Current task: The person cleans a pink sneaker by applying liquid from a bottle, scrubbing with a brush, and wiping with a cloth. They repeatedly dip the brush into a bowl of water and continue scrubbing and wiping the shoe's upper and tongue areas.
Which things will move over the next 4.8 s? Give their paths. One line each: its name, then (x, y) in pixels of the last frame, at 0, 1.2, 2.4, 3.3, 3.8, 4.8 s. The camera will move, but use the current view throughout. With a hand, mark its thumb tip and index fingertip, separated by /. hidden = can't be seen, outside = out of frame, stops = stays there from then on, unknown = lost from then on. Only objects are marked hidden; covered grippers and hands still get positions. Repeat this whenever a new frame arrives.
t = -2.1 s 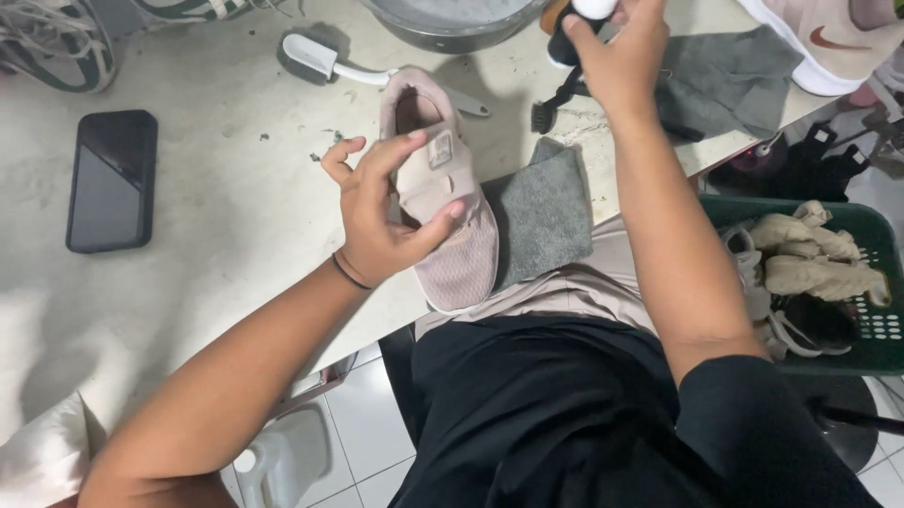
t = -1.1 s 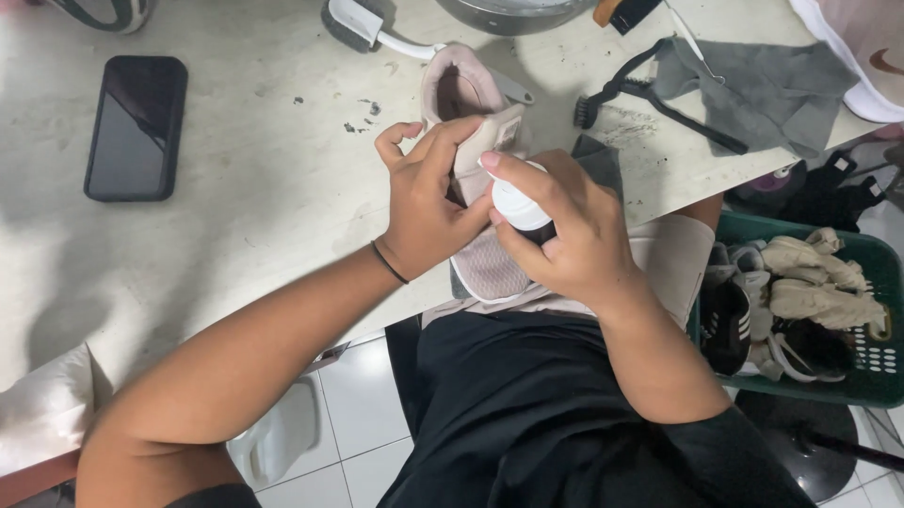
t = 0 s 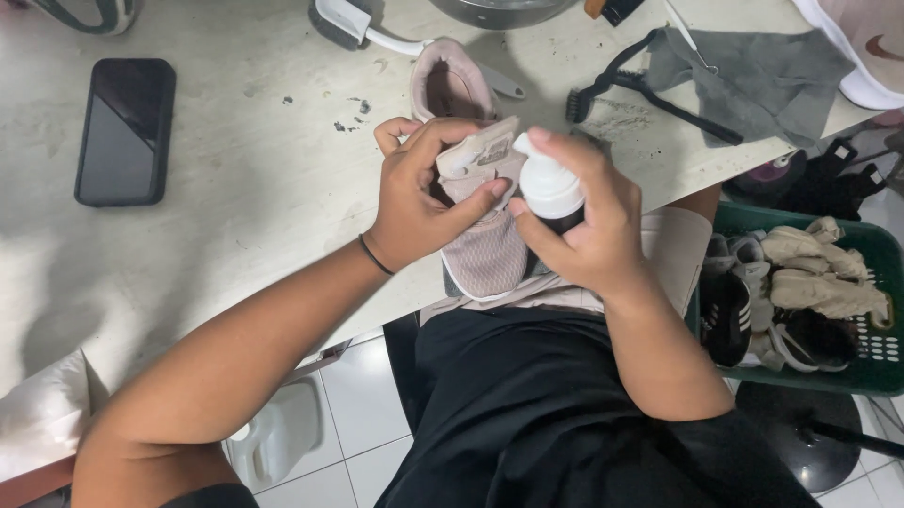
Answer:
black foam bottle with white pump: (552, 189) (548, 191) (718, 111) (634, 20) (588, 31) (588, 31)
small black brush: (678, 111) (678, 111) (678, 111) (678, 111) (680, 84) hidden
left hand: (504, 179)/(480, 136) (501, 179)/(491, 140) (499, 179)/(497, 156) (480, 165)/(482, 128) (481, 165)/(478, 139) (488, 182)/(478, 175)
right hand: (518, 194)/(536, 136) (501, 194)/(525, 148) (691, 105)/(820, 42) (586, 45)/(640, 8) (657, 92)/(662, 86) unknown

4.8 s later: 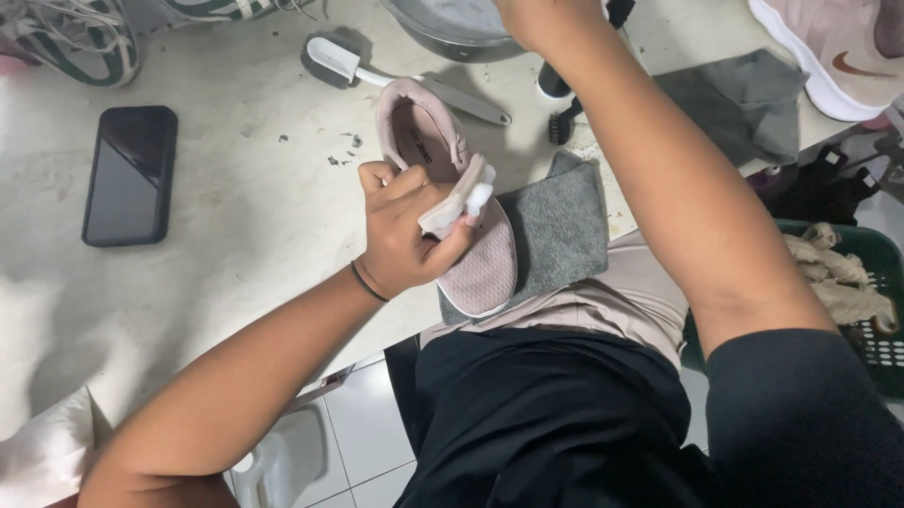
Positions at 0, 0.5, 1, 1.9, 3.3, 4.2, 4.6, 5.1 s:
small black brush: hidden hidden hidden (551, 186) (578, 166) (586, 170) (584, 172) (570, 171)
left hand: (474, 214)/(465, 207) (469, 210)/(457, 198) (458, 196)/(459, 153) (473, 206)/(472, 181) (473, 202)/(471, 187) (474, 202)/(469, 191) (473, 201)/(473, 184) (471, 195)/(474, 183)

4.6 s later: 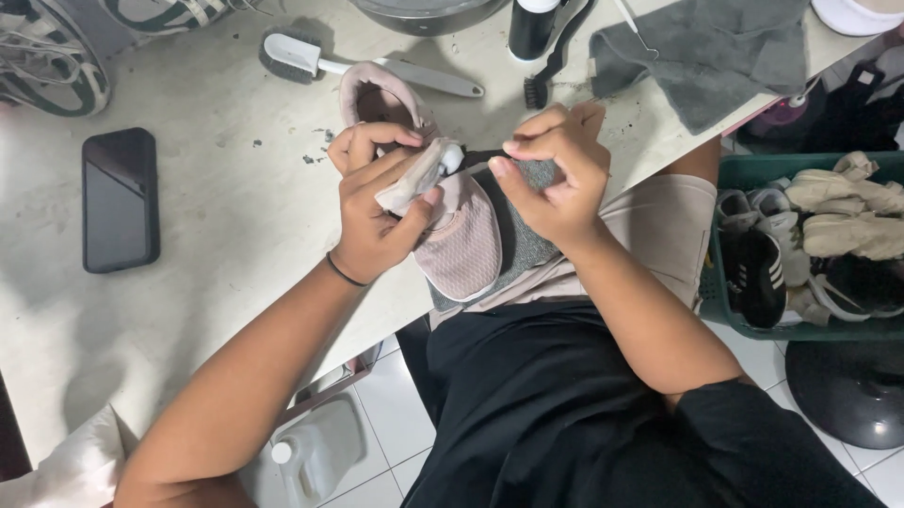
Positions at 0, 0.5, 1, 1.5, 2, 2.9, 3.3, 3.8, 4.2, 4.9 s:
small black brush: (492, 154) (493, 143) (481, 138) (459, 158) (467, 161) (465, 153) (450, 185) (467, 151) (477, 153) (480, 139)
left hand: (442, 186)/(442, 167) (440, 180)/(443, 166) (439, 178)/(432, 119) (436, 180)/(434, 120) (438, 181)/(434, 125) (431, 189)/(429, 117) (433, 187)/(431, 119) (433, 183)/(437, 125) (423, 188)/(440, 128) (420, 190)/(433, 126)
right hand: (497, 148)/(506, 148) (494, 149)/(515, 153) (477, 148)/(503, 152) (462, 155)/(495, 159) (472, 165)/(489, 172) (468, 148)/(502, 160) (457, 167)/(494, 175) (478, 138)/(509, 147) (495, 131)/(521, 139) (486, 137)/(517, 148)

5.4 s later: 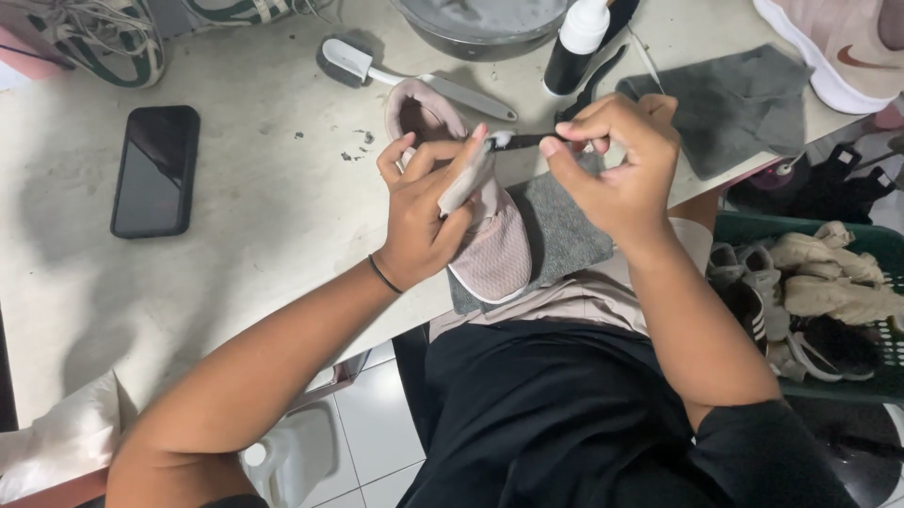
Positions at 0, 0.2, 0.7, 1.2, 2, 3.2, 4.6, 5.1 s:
small black brush: (537, 140) (540, 123) (497, 182) (495, 180) (620, 87) (489, 195) (552, 133) (508, 177)
left hand: (474, 189)/(479, 133) (472, 189)/(480, 133) (472, 188)/(468, 124) (470, 192)/(470, 122) (476, 183)/(469, 121) (480, 185)/(475, 131) (473, 181)/(481, 135) (475, 181)/(480, 183)
right hand: (545, 145)/(556, 148) (554, 130)/(565, 133) (517, 166)/(529, 174) (517, 167)/(532, 175) (628, 81)/(651, 88) (504, 179)/(522, 187) (563, 131)/(584, 146) (525, 168)/(546, 175)

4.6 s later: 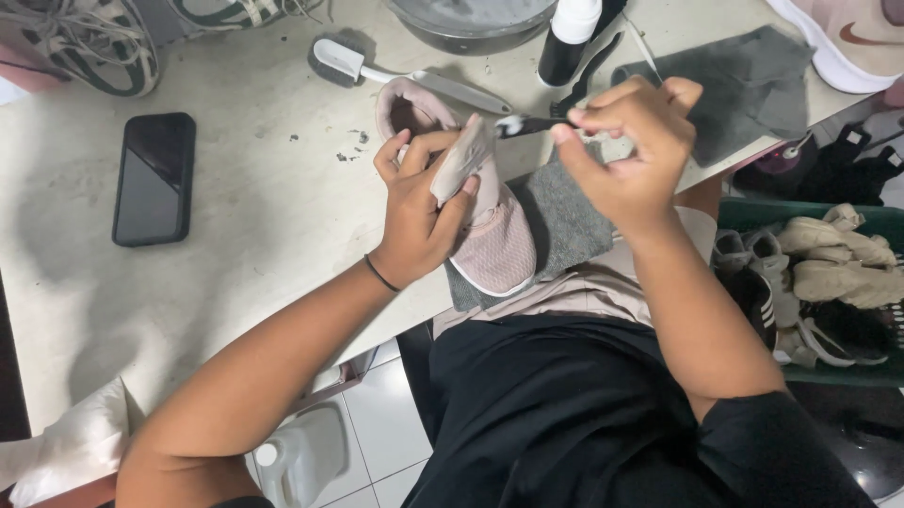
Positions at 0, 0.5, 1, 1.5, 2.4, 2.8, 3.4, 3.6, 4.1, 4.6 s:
small black brush: (545, 124) (502, 170) (516, 161) (511, 161) (517, 158) (510, 161) (544, 154) (558, 157) (562, 160) (542, 159)
left hand: (467, 176)/(474, 129) (469, 176)/(475, 177) (471, 177)/(478, 174) (468, 176)/(482, 152) (473, 176)/(483, 167) (463, 183)/(482, 154) (476, 181)/(477, 148) (475, 185)/(469, 148) (481, 182)/(476, 143) (484, 185)/(479, 149)
right hand: (556, 122)/(579, 135) (519, 160)/(541, 167) (534, 151)/(554, 161) (527, 146)/(548, 156) (534, 142)/(555, 151) (518, 155)/(545, 162) (548, 151)/(560, 150) (553, 155)/(568, 150) (558, 156)/(573, 154) (543, 157)/(557, 156)

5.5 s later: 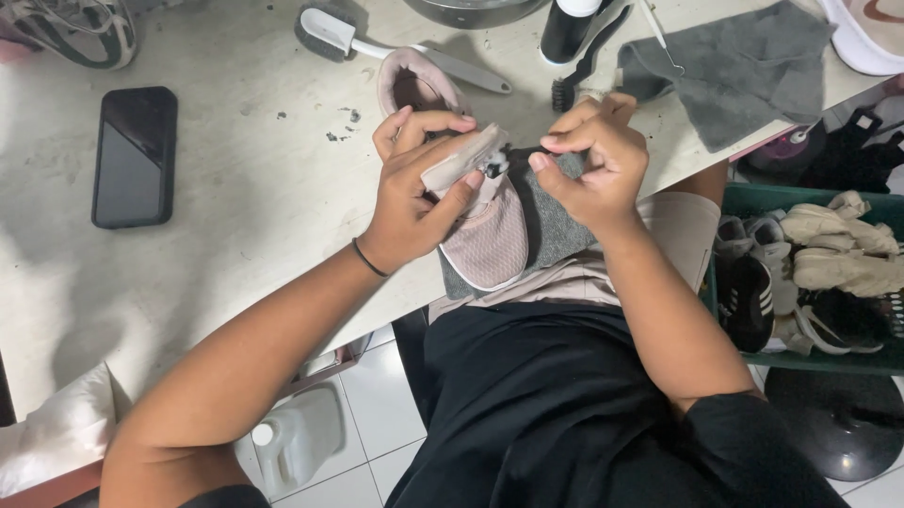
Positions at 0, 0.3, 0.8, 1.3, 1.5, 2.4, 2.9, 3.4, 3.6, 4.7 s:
small black brush: (528, 152) (547, 125) (527, 148) (527, 164) (526, 163) (504, 139) (492, 163) (485, 180) (487, 171) (508, 135)
left hand: (479, 170)/(488, 131) (477, 170)/(488, 131) (479, 170)/(488, 123) (473, 173)/(483, 116) (473, 176)/(484, 118) (464, 171)/(467, 104) (466, 174)/(474, 111) (474, 173)/(472, 110) (476, 179)/(478, 113) (470, 169)/(464, 123)
right hand: (540, 141)/(556, 146) (546, 132)/(563, 137) (544, 139)/(558, 141) (542, 153)/(551, 151) (543, 154)/(555, 156) (511, 143)/(536, 151) (505, 146)/(533, 150) (497, 158)/(528, 166) (491, 167)/(519, 167) (523, 128)/(541, 130)

